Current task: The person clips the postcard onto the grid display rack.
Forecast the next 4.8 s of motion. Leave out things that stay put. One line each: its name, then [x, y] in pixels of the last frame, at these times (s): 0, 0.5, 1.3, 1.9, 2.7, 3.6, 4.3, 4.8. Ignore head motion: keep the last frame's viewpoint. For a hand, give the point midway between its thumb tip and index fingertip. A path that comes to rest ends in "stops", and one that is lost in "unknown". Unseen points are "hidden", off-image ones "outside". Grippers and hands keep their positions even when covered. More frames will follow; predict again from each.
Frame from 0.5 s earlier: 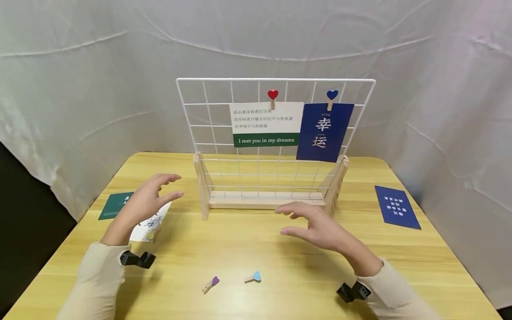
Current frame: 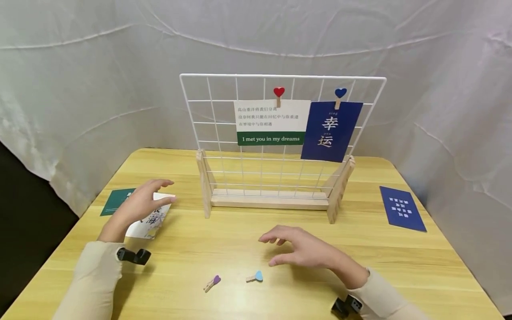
white postcard with large Chinese characters: [150, 216] [150, 216] [150, 213] [151, 213] [150, 197] [158, 189] [170, 189] [177, 188]
light blue heart clothespin: [255, 277] [255, 277] [255, 276] [255, 273] [260, 272] [259, 262] [267, 239] [272, 229]
left hand: [176, 191] [163, 194] [149, 202] [147, 209] [139, 183] [146, 176] [156, 176] [162, 178]
right hand: [266, 252] [256, 271] [259, 278] [259, 274] [265, 272] [263, 261] [269, 237] [275, 225]

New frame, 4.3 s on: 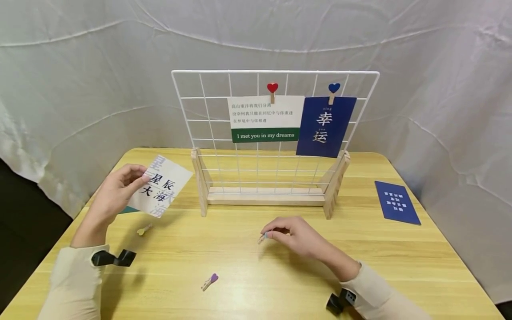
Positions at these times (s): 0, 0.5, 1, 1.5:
white postcard with large Chinese characters: [159, 187] [165, 187] [176, 188] [185, 179]
light blue heart clothespin: [264, 236] [269, 226] [271, 207] [264, 185]
left hand: [151, 175] [156, 177] [167, 178] [173, 171]
right hand: [266, 234] [271, 222] [272, 203] [266, 186]

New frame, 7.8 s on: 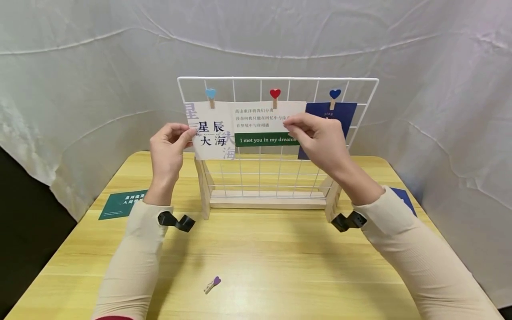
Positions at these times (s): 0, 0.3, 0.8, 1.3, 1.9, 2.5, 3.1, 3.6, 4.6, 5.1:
left hand: [194, 130] [194, 136] [186, 150] [175, 164] [155, 175] [147, 184] [140, 193] [133, 195] [121, 199] [123, 202]
right hand: [287, 127] [296, 134] [284, 158] [259, 195] [231, 239] [216, 269] [216, 280] [215, 285] stops

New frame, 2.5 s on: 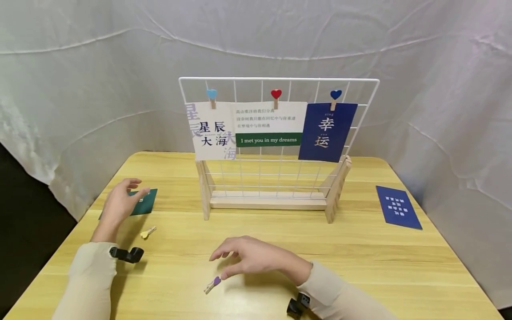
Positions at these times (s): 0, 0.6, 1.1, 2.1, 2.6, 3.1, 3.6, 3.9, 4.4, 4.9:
dark green postcard: [138, 203] [138, 203] [133, 203] [132, 205] [133, 205] [132, 208] [131, 212] [132, 213] [135, 209] [139, 205]
purple heart clothespin: [213, 284] [213, 284] [213, 284] [214, 286] [215, 286] [216, 286] [217, 285] [217, 285] [217, 281] [222, 257]
left hand: [147, 184] [140, 193] [133, 195] [122, 199] [123, 202] [120, 209] [117, 213] [118, 212] [118, 201] [118, 188]
right hand: [217, 269] [217, 281] [215, 285] [217, 285] [217, 285] [218, 285] [218, 285] [219, 284] [220, 277] [222, 257]

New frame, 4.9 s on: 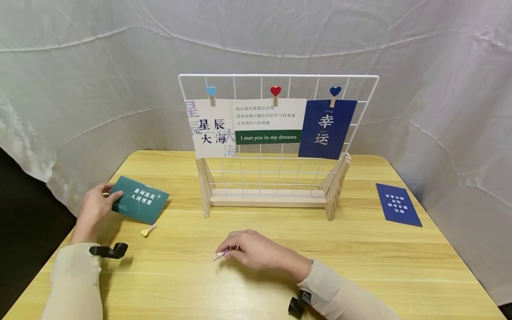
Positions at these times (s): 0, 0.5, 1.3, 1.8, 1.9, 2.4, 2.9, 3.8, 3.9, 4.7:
dark green postcard: [138, 201] [145, 195] [163, 187] [164, 188] [164, 189] [180, 191] [197, 184] [226, 181] [227, 180] [237, 179]
purple heart clothespin: [222, 254] [229, 237] [236, 219] [242, 214] [241, 212] [245, 205] [253, 199] [257, 184] stops
left hand: [119, 186] [127, 179] [143, 173] [145, 174] [144, 175] [162, 176] [173, 175] [203, 177] [204, 176] [213, 177]
right hand: [222, 254] [229, 239] [235, 216] [241, 212] [242, 211] [247, 204] [256, 196] [260, 181] stops

